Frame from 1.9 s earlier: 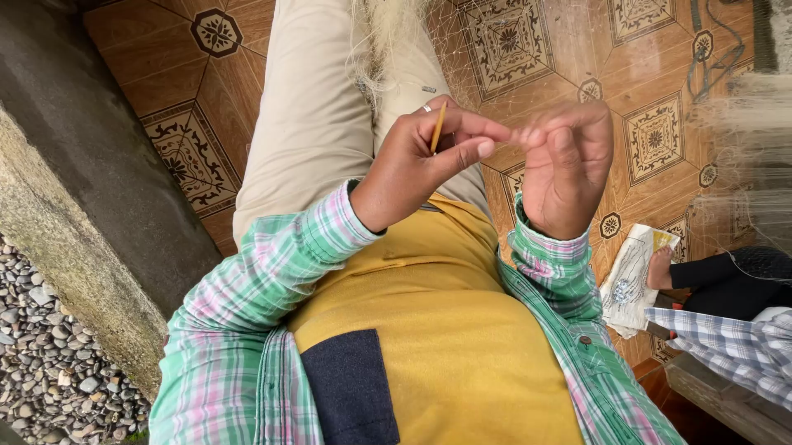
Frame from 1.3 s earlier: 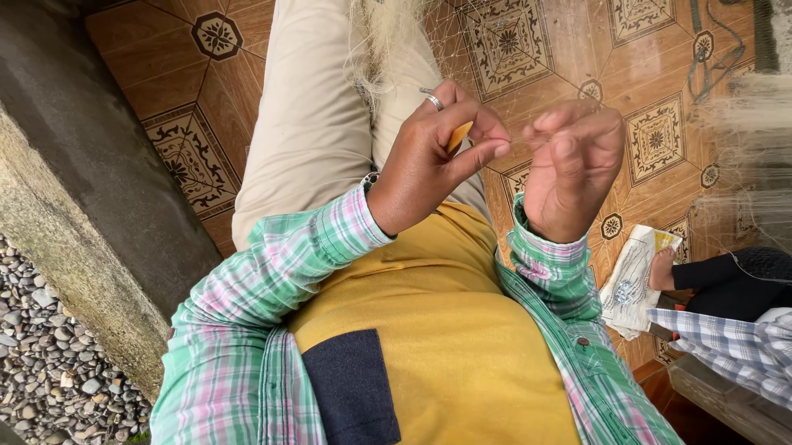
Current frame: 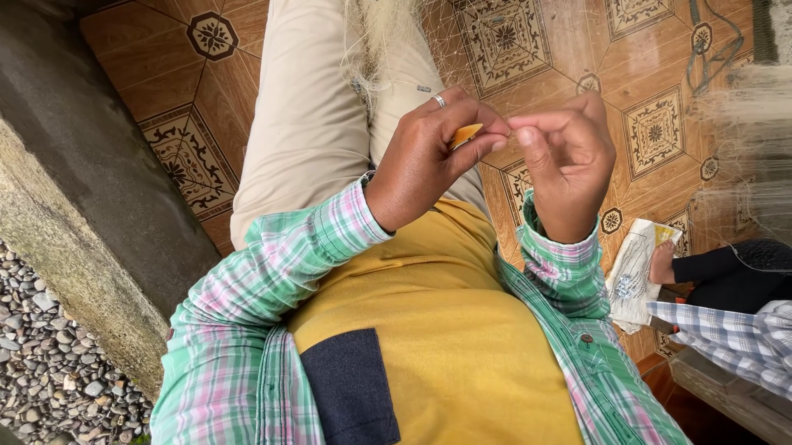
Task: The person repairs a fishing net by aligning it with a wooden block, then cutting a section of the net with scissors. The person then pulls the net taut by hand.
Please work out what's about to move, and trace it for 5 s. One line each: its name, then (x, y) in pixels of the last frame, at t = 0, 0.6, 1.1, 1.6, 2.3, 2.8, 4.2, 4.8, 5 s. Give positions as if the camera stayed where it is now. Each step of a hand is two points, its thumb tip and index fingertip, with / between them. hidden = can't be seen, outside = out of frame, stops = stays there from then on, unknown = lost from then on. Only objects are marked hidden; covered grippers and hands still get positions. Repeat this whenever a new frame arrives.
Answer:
right hand: (523, 122)/(517, 121) (502, 141)/(513, 124) (499, 134)/(516, 138) (501, 140)/(514, 138) (528, 128)/(523, 129) (532, 128)/(526, 128) (509, 134)/(518, 136) (532, 126)/(529, 135) (539, 126)/(537, 135)

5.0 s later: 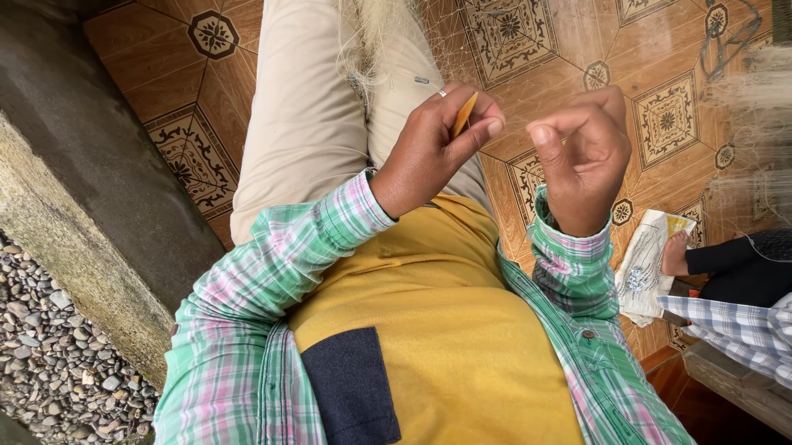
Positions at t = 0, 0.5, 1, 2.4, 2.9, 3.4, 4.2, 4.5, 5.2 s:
orange netting needle: (463, 115) (472, 129) (466, 123) (453, 113) (453, 116) (452, 117) (455, 119) stops
left hand: (500, 122)/(490, 129) (510, 134)/(502, 137) (515, 140)/(510, 138) (515, 129)/(514, 125) (512, 135)/(510, 126) (519, 140)/(517, 134) (513, 142)/(510, 134) (510, 145)/(506, 140) (508, 129)/(503, 127)
right hand: (538, 120)/(536, 129) (546, 124)/(540, 135) (518, 147)/(521, 134) (505, 143)/(518, 138) (520, 142)/(527, 139) (497, 145)/(514, 136) (511, 149)/(523, 155) (512, 149)/(525, 159) (536, 123)/(520, 119)

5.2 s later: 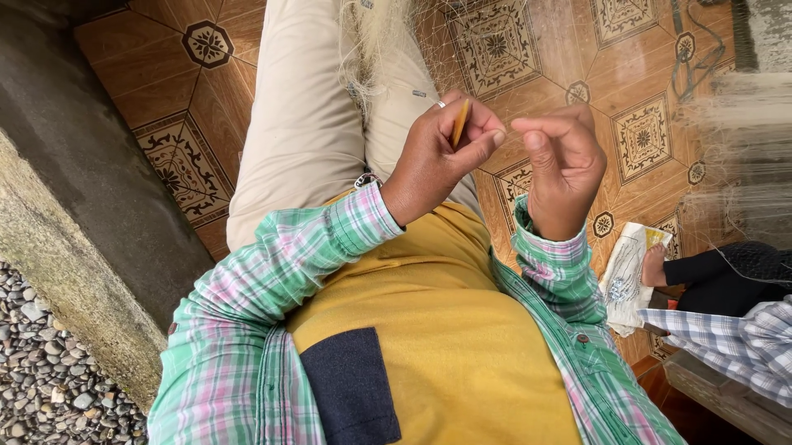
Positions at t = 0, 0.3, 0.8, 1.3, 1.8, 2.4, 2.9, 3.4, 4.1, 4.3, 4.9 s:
orange netting needle: (459, 124) (456, 117) (450, 116) (451, 118) (450, 121) (454, 121) (453, 121) (447, 114) (447, 113) (447, 116) (453, 122)
left hand: (504, 134)/(499, 132) (512, 134)/(507, 132) (508, 132)/(505, 126) (504, 134)/(503, 127) (503, 140)/(499, 135) (499, 133)/(489, 134) (492, 131)/(482, 135) (494, 127)/(489, 127) (513, 143)/(511, 131) (510, 143)/(508, 132) (508, 146)/(508, 137)
right hand: (531, 129)/(516, 125) (508, 138)/(508, 120) (511, 137)/(514, 130) (519, 135)/(521, 136) (507, 137)/(512, 139) (511, 137)/(514, 140) (517, 137)/(520, 140) (512, 136)/(517, 138) (507, 144)/(514, 143) (510, 144)/(515, 138) (525, 137)/(524, 136)

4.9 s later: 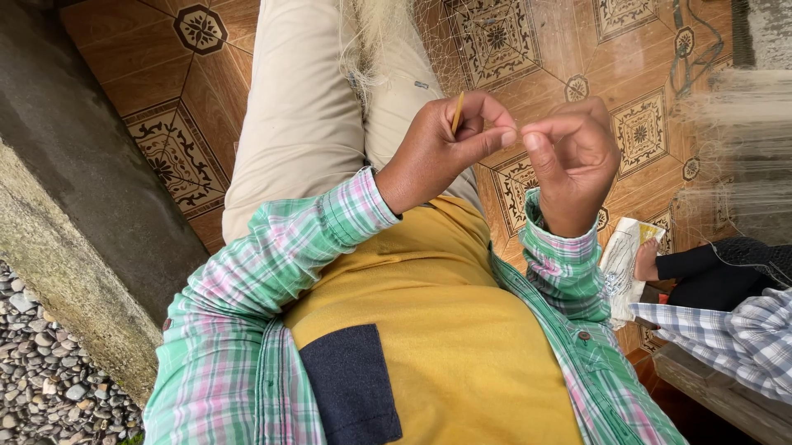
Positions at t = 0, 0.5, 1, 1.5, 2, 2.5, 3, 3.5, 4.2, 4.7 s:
orange netting needle: (457, 115) (455, 112) (443, 93) (439, 97) (433, 89) (430, 83) (438, 86) (445, 98) (446, 117) (440, 145)
left hand: (512, 140)/(513, 131) (514, 133)/(511, 126) (509, 111)/(502, 112) (505, 117)/(497, 120) (501, 107)/(494, 111) (501, 104)/(500, 105) (507, 114)/(505, 104) (506, 112)/(503, 117) (502, 125)/(495, 132) (480, 131)/(479, 129)
right hand: (531, 131)/(529, 130) (523, 124)/(525, 124) (528, 112)/(531, 111) (521, 122)/(532, 132) (533, 106)/(508, 111) (491, 109)/(506, 99) (501, 102)/(512, 104) (513, 114)/(513, 102) (509, 125)/(509, 105) (497, 124)/(497, 115)

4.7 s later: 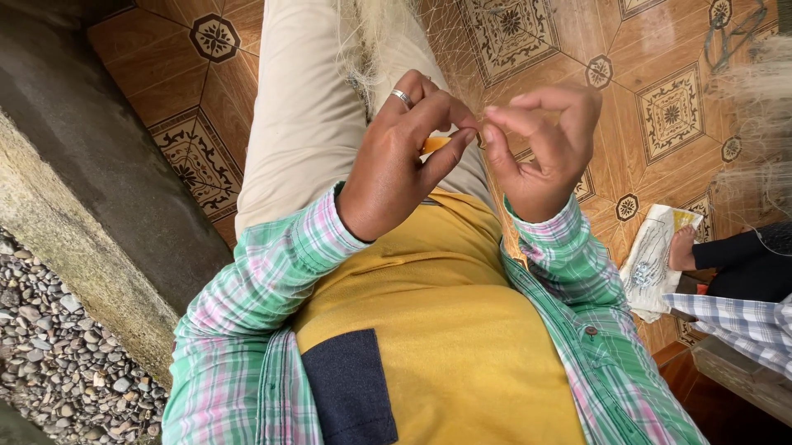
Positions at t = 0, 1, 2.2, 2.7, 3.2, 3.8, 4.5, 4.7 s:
orange netting needle: (433, 145) (402, 163) (396, 99) (393, 101) (422, 118) (432, 125) (437, 116) (440, 117)
pale nylon fishing net: (452, 53) (459, 42) (432, 10) (427, 17) (443, 33) (455, 40) stops
left hand: (473, 129)/(472, 127) (452, 154)/(445, 157) (445, 93)/(437, 100) (443, 97)/(437, 103) (466, 118)/(458, 121) (471, 123)/(468, 123) (476, 116)/(465, 123) (479, 126)/(468, 131)
right hand: (492, 120)/(492, 110) (479, 140)/(475, 137) (443, 87)/(448, 65) (458, 85)/(456, 82) (497, 111)/(498, 112) (507, 122)/(511, 129) (523, 117)/(528, 123) (514, 115)/(519, 128)

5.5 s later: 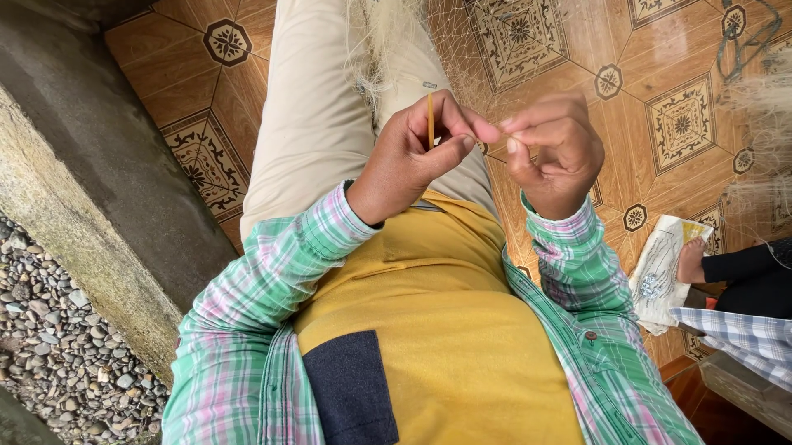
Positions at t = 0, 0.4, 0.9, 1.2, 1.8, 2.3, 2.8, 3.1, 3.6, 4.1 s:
orange netting needle: (431, 124) (429, 124) (428, 125) (428, 124) (431, 133) (429, 130) (428, 129) (422, 122) (403, 113) (447, 146)
pale nylon fishing net: (458, 54) (460, 55) (461, 51) (457, 49) (446, 47) (444, 48) (445, 51) (445, 50) (450, 51) (471, 39)
left hand: (477, 142)/(472, 143) (462, 137)/(456, 137) (465, 135)/(458, 137) (468, 132)/(460, 134) (465, 143)/(451, 143) (466, 138)/(456, 138) (466, 136)/(452, 137) (461, 127)/(450, 129) (443, 115)/(443, 86) (410, 147)/(453, 134)
right hand: (508, 136)/(512, 143) (502, 134)/(506, 144) (504, 134)/(508, 142) (504, 127)/(509, 128) (497, 125)/(489, 107) (511, 109)/(507, 100) (493, 122)/(482, 114) (486, 131)/(482, 124) (484, 125)/(487, 117) (485, 139)/(487, 132)

